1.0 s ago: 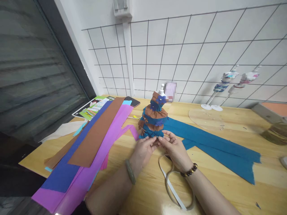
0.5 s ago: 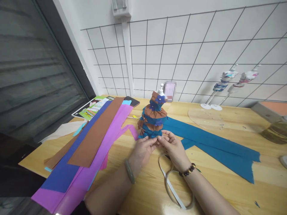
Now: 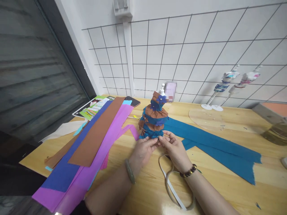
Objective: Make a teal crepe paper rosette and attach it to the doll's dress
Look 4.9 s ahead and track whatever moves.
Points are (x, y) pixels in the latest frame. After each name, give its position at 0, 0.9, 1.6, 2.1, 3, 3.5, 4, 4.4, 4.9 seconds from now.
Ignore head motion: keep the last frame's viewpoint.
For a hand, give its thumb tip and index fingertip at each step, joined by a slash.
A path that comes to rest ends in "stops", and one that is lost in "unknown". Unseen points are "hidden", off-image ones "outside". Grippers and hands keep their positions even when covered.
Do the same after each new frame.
left hand: (159, 139)/(158, 136) (157, 138)/(156, 138) (156, 138)/(158, 134) (155, 138)/(158, 134) (152, 144)/(152, 140) (151, 142)/(150, 138) (146, 136)/(144, 136) (144, 134)/(144, 135) (146, 136)/(144, 137)
right hand: (161, 136)/(161, 132) (166, 134)/(165, 132) (161, 137)/(163, 130) (164, 135)/(162, 130) (167, 86)/(164, 81) (155, 86)/(156, 92) (155, 85)/(157, 92) (157, 84)/(158, 91) (154, 86)/(155, 90)

